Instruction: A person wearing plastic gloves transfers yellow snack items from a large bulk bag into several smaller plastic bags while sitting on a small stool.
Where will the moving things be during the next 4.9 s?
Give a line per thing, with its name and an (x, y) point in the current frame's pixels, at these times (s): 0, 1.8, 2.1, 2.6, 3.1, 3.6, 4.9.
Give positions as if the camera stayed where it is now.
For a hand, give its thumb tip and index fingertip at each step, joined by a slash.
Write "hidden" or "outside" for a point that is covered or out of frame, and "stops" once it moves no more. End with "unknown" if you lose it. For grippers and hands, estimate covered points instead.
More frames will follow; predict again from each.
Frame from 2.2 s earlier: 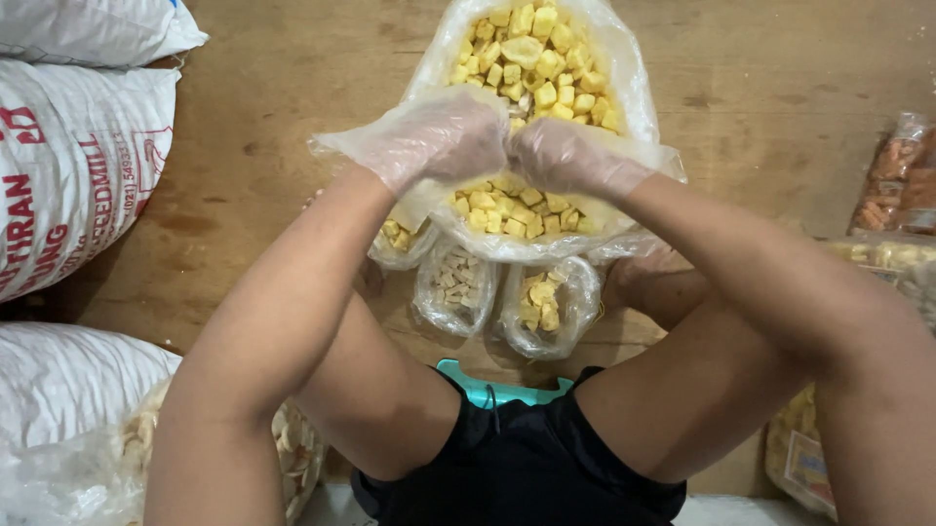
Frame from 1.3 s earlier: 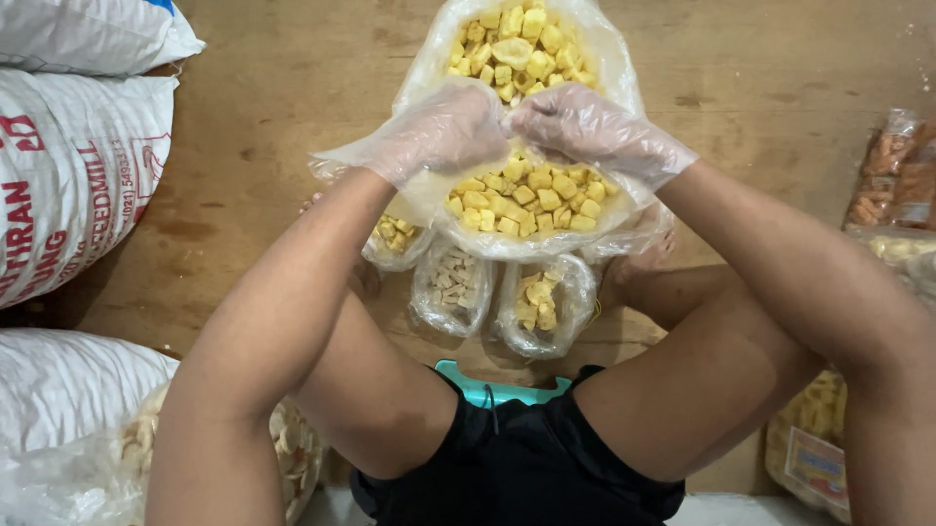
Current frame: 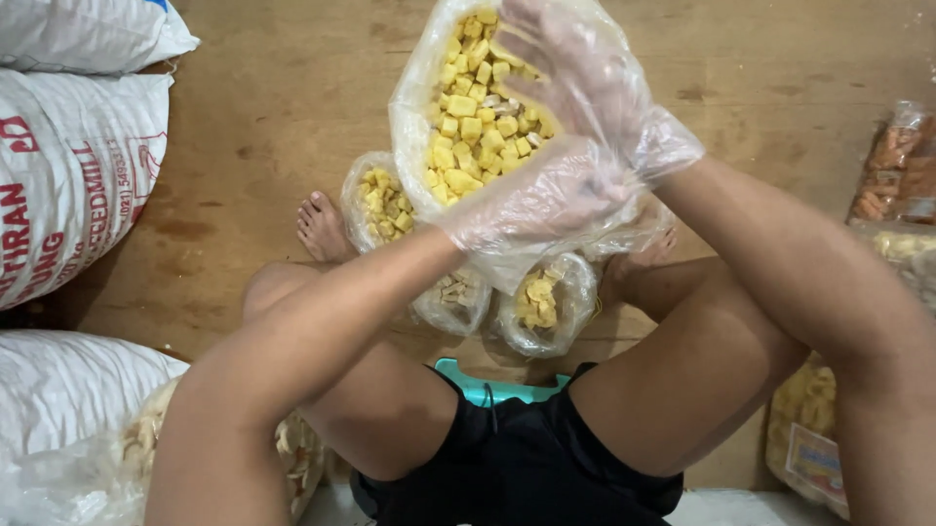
left hand: (624, 191)/(623, 191) (496, 124)/(476, 145) (526, 152)/(473, 172) (530, 201)/(517, 215) (504, 201)/(484, 210) (467, 218)/(468, 221) (368, 138)/(416, 101)
right hand: (554, 20)/(519, 1) (491, 176)/(517, 192) (499, 157)/(531, 166) (549, 131)/(560, 141) (570, 158)/(551, 141) (556, 241)/(534, 228) (577, 164)/(572, 150)

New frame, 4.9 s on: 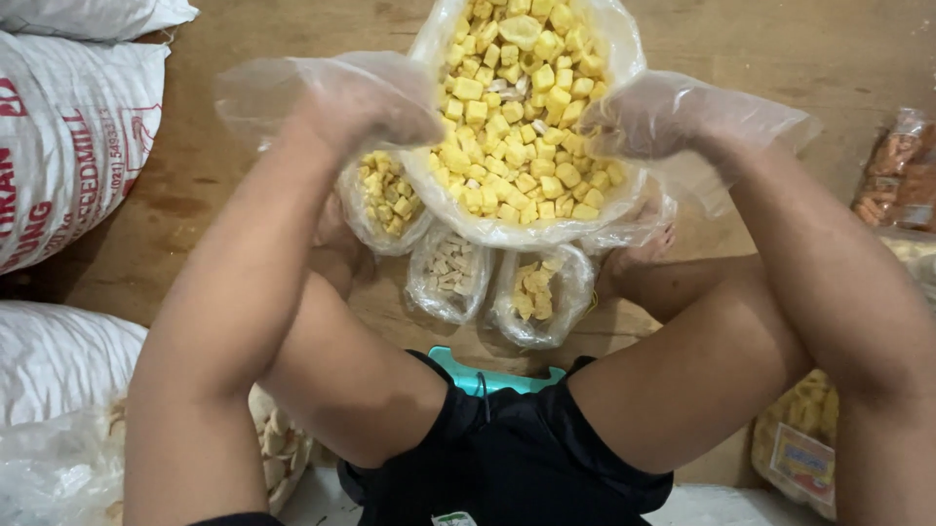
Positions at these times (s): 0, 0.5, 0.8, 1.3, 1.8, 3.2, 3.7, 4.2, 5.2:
left hand: (377, 109)/(428, 71) (383, 150)/(388, 156) (397, 150)/(404, 152) (408, 143)/(417, 151) (406, 151)/(421, 153) (423, 158)/(412, 145) (445, 160)/(432, 154) (520, 168)/(465, 169) (398, 179)/(391, 145)
right hand: (586, 147)/(581, 133) (566, 180)/(554, 161) (557, 203)/(539, 183) (571, 185)/(580, 182) (565, 186)/(578, 190) (573, 196)/(587, 190) (527, 166)/(537, 161) (511, 135)/(517, 156) (558, 179)/(567, 171)

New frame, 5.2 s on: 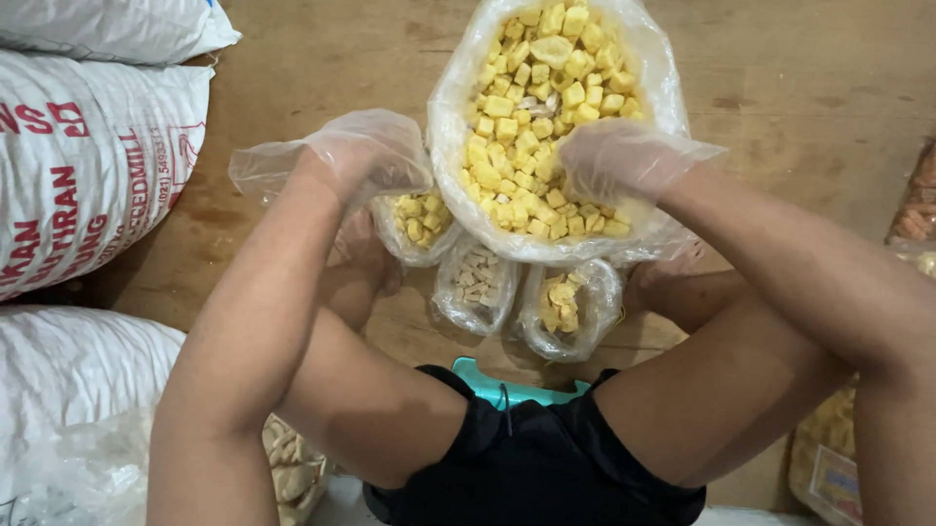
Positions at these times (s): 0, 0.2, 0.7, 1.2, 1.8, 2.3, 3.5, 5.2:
yellow snack cube: hidden hidden (529, 142) (422, 170) hidden hidden hidden hidden
left hand: (429, 195)/(422, 161) (443, 189)/(429, 164) (533, 176)/(505, 172) (425, 201)/(411, 182) (435, 187)/(433, 169) (442, 178)/(431, 176) (488, 172)/(474, 169) (492, 217)/(463, 198)
right hand: (585, 194)/(594, 185) (582, 194)/(591, 184) (533, 159)/(541, 151) (585, 141)/(576, 155) (584, 146)/(593, 174) (584, 136)/(599, 166) (577, 165)/(592, 183) (566, 125)/(541, 103)

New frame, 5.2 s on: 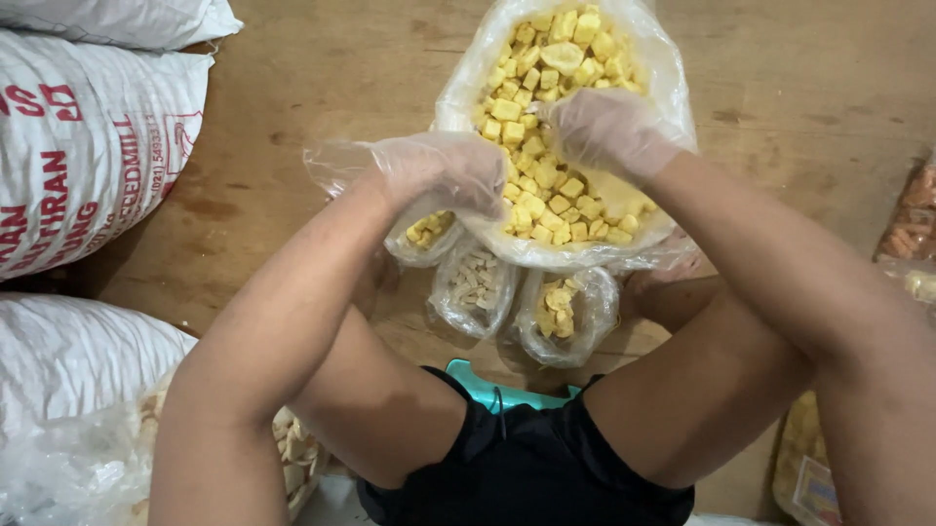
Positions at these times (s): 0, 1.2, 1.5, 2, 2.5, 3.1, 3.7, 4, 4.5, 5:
small white snack piece: hidden hidden hidden hidden hidden hidden hidden (549, 126) (481, 273) hidden
left hand: (499, 221)/(472, 201) (539, 211)/(525, 196) (511, 234)/(505, 204) (481, 239)/(477, 232) (480, 174)/(479, 193) (493, 153)/(498, 177) (524, 116)/(516, 135) (504, 137)/(507, 150) (493, 239)/(462, 228) (479, 171)/(488, 179)
right hand: (573, 131)/(548, 107) (532, 204)/(544, 194) (584, 134)/(572, 135) (571, 140)/(543, 139) (555, 126)/(528, 104) (548, 129)/(551, 142) (555, 100)/(553, 125) (582, 105)/(566, 110) (634, 131)/(596, 151) (608, 141)/(601, 164)

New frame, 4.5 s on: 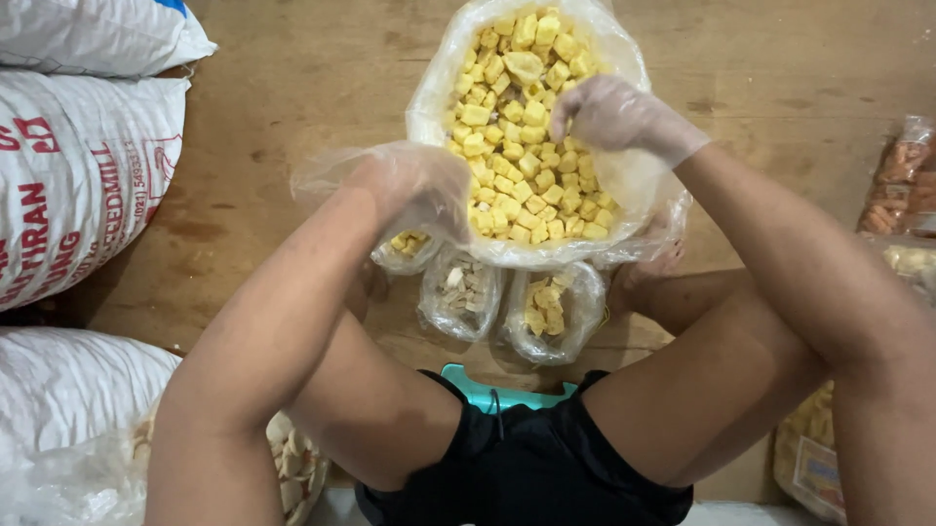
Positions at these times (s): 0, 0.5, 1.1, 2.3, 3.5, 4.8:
small white snack piece: hidden hidden hidden (532, 157) (475, 271) hidden
left hand: (464, 242)/(434, 234) (447, 177)/(454, 184) (511, 182)/(502, 178) (486, 193)/(511, 168) (469, 274)/(435, 254) (535, 137)/(474, 144)
right hand: (597, 128)/(562, 149) (573, 139)/(570, 162) (556, 150)/(569, 163) (536, 166)/(538, 171) (538, 139)/(529, 148) (513, 125)/(545, 164)

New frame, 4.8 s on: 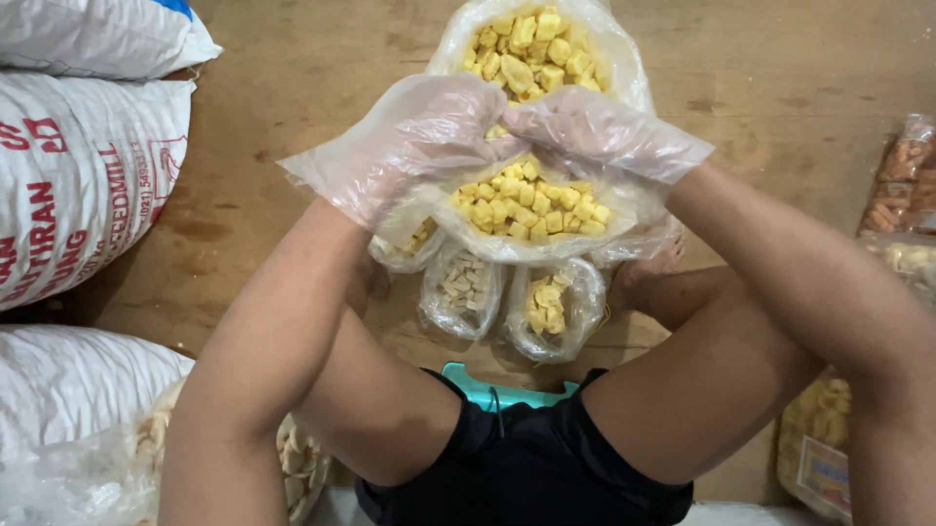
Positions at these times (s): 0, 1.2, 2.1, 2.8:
left hand: (529, 134)/(469, 142) (454, 173)/(449, 188) (484, 157)/(479, 162) (473, 206)/(451, 206)
right hand: (507, 122)/(539, 161) (536, 132)/(558, 141) (531, 151)/(557, 153) (571, 93)/(549, 98)

